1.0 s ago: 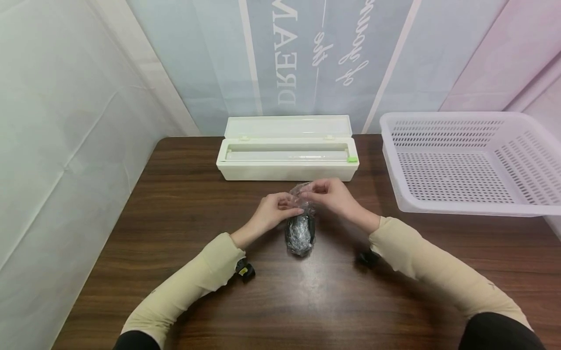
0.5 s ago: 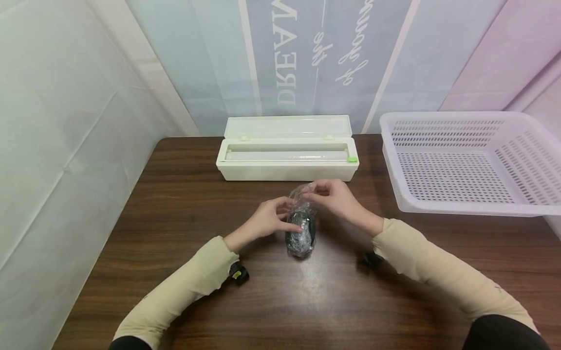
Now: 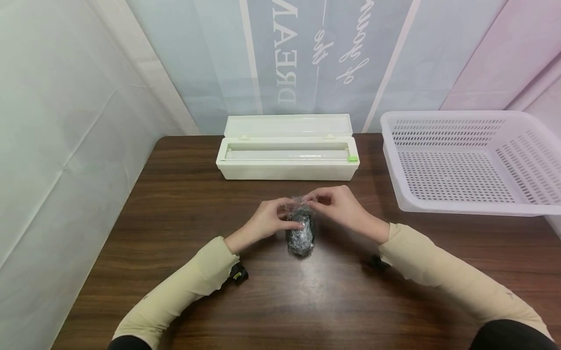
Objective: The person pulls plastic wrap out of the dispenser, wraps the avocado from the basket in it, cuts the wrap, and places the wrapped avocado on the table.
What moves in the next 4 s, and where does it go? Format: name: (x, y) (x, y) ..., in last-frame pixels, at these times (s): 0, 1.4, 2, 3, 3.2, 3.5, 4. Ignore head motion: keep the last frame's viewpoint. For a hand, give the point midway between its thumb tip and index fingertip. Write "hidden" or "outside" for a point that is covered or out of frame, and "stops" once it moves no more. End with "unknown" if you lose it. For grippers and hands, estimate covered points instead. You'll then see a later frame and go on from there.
dark oval object in plastic wrap: (301, 230) (303, 231) (300, 222) (302, 212) (302, 209) (301, 208) (298, 205)
left hand: (304, 217) (302, 232) (301, 223) (305, 209) (303, 204) (303, 202) (295, 204)
right hand: (310, 204) (315, 225) (314, 223) (307, 212) (307, 208) (308, 204) (305, 200)

